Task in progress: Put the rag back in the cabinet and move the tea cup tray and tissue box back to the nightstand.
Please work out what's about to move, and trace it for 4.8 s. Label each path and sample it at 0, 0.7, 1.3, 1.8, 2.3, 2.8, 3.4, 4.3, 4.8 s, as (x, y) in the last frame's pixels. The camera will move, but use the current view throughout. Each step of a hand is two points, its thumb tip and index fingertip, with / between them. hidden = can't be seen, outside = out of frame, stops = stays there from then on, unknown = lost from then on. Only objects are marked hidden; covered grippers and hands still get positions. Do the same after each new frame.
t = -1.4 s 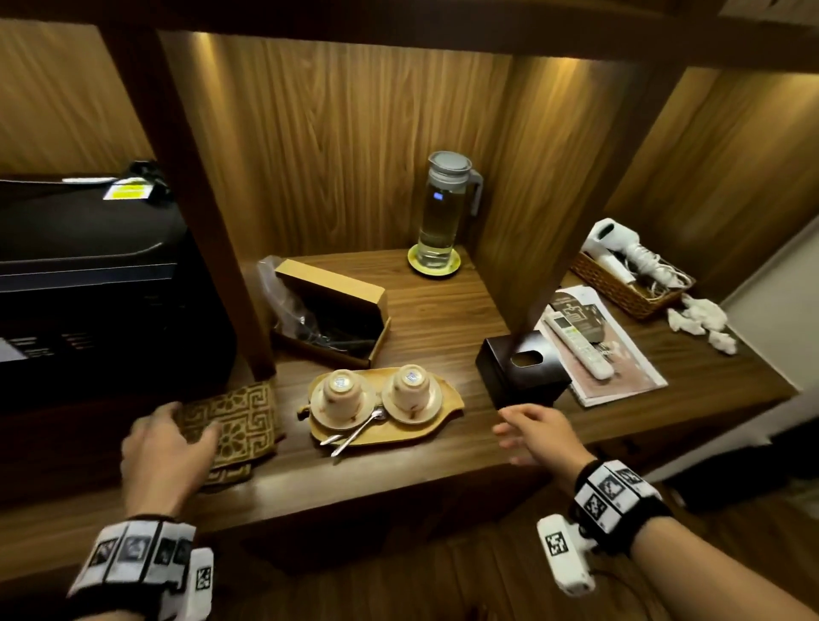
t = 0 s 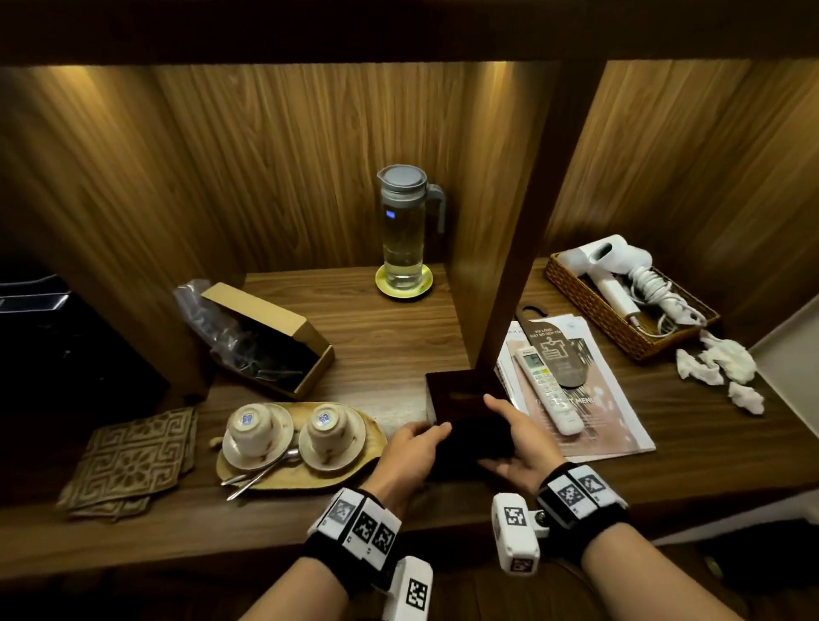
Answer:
wooden tray with tea cups: (299, 446) (302, 445) (303, 442) (303, 442) (276, 455) outside hidden hidden hidden
dark tissue box: (468, 417) (468, 417) (468, 420) (470, 422) (435, 407) (267, 432) outside hidden hidden
left hand: (439, 426)/(442, 432) (295, 473)/(295, 490) (292, 472)/(283, 470) (292, 466)/(286, 463) (266, 486)/(256, 478) outside unknown
right hand: (478, 400)/(473, 412) (482, 402)/(475, 409) (481, 407)/(479, 415) (484, 410)/(478, 416) (451, 399)/(445, 403) (277, 416)/(273, 421) unknown

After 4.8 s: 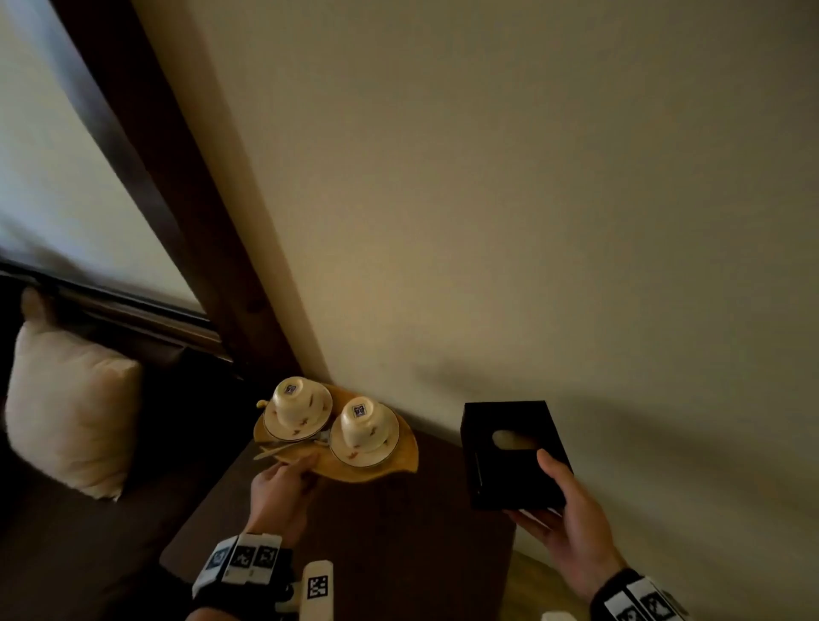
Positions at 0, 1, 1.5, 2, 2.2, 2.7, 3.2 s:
wooden tray with tea cups: (335, 434) (324, 421) stops
dark tissue box: (514, 455) (456, 497) (448, 478) (447, 464) (447, 463) (451, 472) (453, 474)
left hand: (310, 455)/(310, 449) (312, 432)/(310, 432) (314, 439)/(315, 435) (316, 437)/(314, 448) (317, 442)/(312, 452) (313, 445)/(309, 460) (299, 460)/(293, 469)
right hand: (537, 458)/(525, 464) (459, 496)/(466, 516) (441, 474)/(461, 495) (453, 467)/(455, 484) (452, 465)/(457, 483) (457, 475)/(470, 499) (455, 479)/(469, 501)

